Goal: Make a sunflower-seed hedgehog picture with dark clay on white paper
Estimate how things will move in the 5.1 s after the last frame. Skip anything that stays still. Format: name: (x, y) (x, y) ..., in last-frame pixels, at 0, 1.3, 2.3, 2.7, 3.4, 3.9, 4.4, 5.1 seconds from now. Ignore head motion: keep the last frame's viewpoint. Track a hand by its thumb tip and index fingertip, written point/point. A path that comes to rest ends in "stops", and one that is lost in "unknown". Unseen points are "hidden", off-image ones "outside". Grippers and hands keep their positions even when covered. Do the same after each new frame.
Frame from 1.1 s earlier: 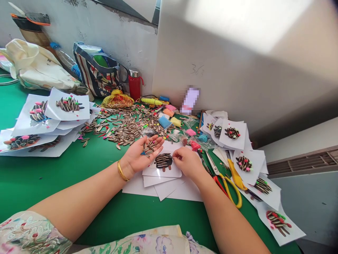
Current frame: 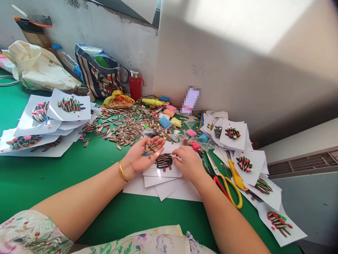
handful of sunflower seeds: (151, 148) (158, 158) (155, 151) (153, 149) (153, 150) (154, 151) (160, 159) (162, 163)
single striped sunflower seed: hidden hidden (179, 153) (172, 161) (168, 162) (168, 163) hidden hidden
left hand: (149, 138)/(157, 137) (159, 146)/(171, 147) (150, 139)/(160, 138) (149, 139)/(158, 137) (149, 139)/(158, 137) (150, 139)/(160, 138) (158, 144)/(171, 145) (163, 148)/(167, 153)
right hand: (175, 157)/(172, 156) (161, 165)/(158, 165) (181, 154)/(180, 154) (176, 162)/(173, 164) (171, 161)/(169, 166) (171, 162)/(170, 165) (170, 157)/(166, 157) (171, 157)/(164, 152)

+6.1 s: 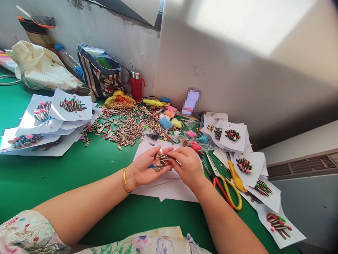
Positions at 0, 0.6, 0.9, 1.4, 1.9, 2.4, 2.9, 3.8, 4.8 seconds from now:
handful of sunflower seeds: (161, 161) (156, 152) (155, 151) (155, 152) (156, 152) (156, 153) (162, 164) (162, 167) (154, 152)
single striped sunflower seed: (166, 156) (181, 154) (175, 159) (173, 159) (172, 159) (173, 159) hidden hidden hidden
single striped sunflower seed: hidden hidden hidden hidden hidden hidden (166, 158) (170, 159) (177, 155)
left hand: (162, 147)/(172, 148) (155, 141)/(164, 140) (152, 140)/(162, 138) (153, 140)/(163, 139) (153, 141)/(164, 139) (153, 141)/(164, 141) (163, 149)/(171, 153) (169, 157)/(169, 155) (159, 142)/(160, 141)
right hand: (171, 158)/(167, 154) (183, 154)/(180, 155) (179, 161)/(176, 163) (176, 161)/(173, 163) (176, 161)/(174, 164) (176, 160)/(174, 162) (171, 158)/(165, 157) (174, 157)/(173, 158) (180, 156)/(178, 159)

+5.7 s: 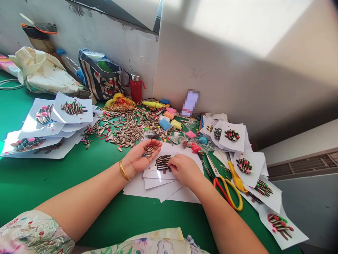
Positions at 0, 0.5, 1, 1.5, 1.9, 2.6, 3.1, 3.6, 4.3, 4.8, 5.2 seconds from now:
handful of sunflower seeds: (149, 150) (149, 151) (158, 158) (162, 169) (161, 166) (149, 153) (149, 155) (150, 155) (150, 156) (154, 154) (160, 164)
single striped sunflower seed: hidden hidden hidden (167, 159) (169, 156) (176, 162) (174, 162) (173, 161) (172, 163) hidden hidden
left hand: (153, 142)/(154, 140) (152, 142)/(154, 140) (157, 144)/(167, 146) (167, 154)/(169, 157) (168, 155)/(166, 157) (156, 145)/(155, 144) (156, 146)/(155, 145) (156, 146)/(155, 146) (156, 146)/(156, 145) (152, 141)/(162, 142) (158, 144)/(170, 149)
right hand: (172, 165)/(169, 167) (170, 165)/(169, 168) (171, 161)/(167, 160) (171, 159)/(166, 158) (173, 158)/(170, 158) (179, 163)/(178, 166) (175, 163)/(175, 167) (175, 163)/(175, 164) (175, 163)/(174, 166) (175, 157)/(171, 156) (169, 161)/(164, 156)

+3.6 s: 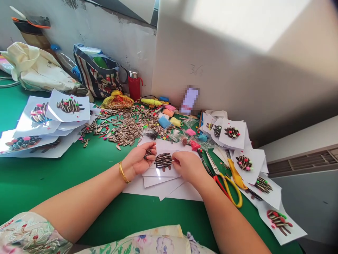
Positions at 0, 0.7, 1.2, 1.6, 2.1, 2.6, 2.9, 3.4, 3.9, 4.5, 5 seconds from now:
handful of sunflower seeds: (148, 153) (149, 155) (152, 152) (159, 162) (158, 166) (150, 149) (151, 149) (150, 149) (150, 150) (151, 150) (157, 161)
single striped sunflower seed: hidden hidden hidden hidden (160, 163) (174, 158) (173, 163) (170, 164) (169, 165) (168, 164) hidden
left hand: (155, 144)/(154, 144) (155, 144)/(155, 143) (151, 139)/(160, 140) (156, 142)/(169, 147) (160, 145)/(166, 154) (145, 136)/(157, 135) (145, 136)/(157, 136) (145, 136)/(157, 137) (146, 137)/(157, 137) (146, 137)/(158, 137) (155, 141)/(170, 145)
right hand: (175, 161)/(174, 163) (174, 161)/(173, 164) (174, 155)/(170, 155) (168, 159)/(163, 154) (165, 164)/(162, 164) (179, 158)/(175, 158) (179, 162)/(173, 164) (175, 165)/(172, 167) (173, 165)/(171, 167) (172, 164)/(170, 167) (166, 161)/(161, 157)

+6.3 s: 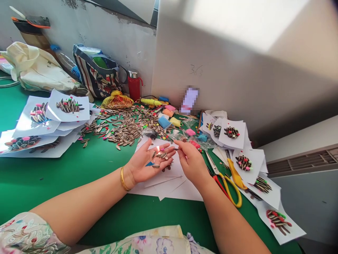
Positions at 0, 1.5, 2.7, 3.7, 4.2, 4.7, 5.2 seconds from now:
white paper card with clay and seed hedgehog: (166, 167) (166, 167) (166, 167) (166, 167) (165, 162) stops
handful of sunflower seeds: (159, 157) (149, 147) hidden hidden hidden hidden hidden
single striped sunflower seed: (173, 143) (174, 154) (175, 151) hidden hidden hidden hidden
left hand: (153, 140)/(168, 143) (144, 136)/(153, 137) (139, 130)/(144, 129) (157, 149)/(161, 149) (154, 151)/(156, 152) (150, 145)/(152, 145) (153, 150)/(153, 151)
right hand: (181, 151)/(173, 144) (179, 155)/(175, 155) (181, 152)/(176, 152) (181, 153)/(174, 150) stops

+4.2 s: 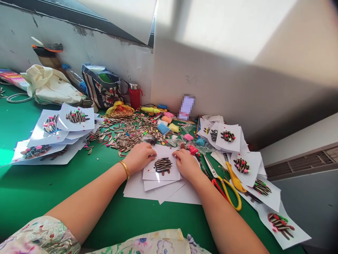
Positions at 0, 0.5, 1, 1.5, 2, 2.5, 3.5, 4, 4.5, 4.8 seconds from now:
small blank white paper sheet: (154, 185) (154, 185) (154, 185) (155, 186) (163, 181) (165, 180) (162, 179) (163, 175) stops
left hand: (154, 156)/(156, 157) (150, 150)/(152, 151) (153, 155)/(153, 156) (161, 184)/(167, 155) (157, 188)/(162, 160) (157, 186)/(162, 155) (154, 185)/(162, 155) (155, 175)/(160, 152) (156, 176)/(161, 155) (157, 177)/(162, 155)
right hand: (179, 158)/(172, 155) (178, 158)/(172, 156) (178, 158)/(172, 156) (177, 159)/(171, 155) (178, 158)/(172, 156) (177, 159)/(171, 156) (176, 158)/(171, 155) (175, 166)/(175, 167) (175, 159)/(171, 156) (180, 159)/(175, 156)

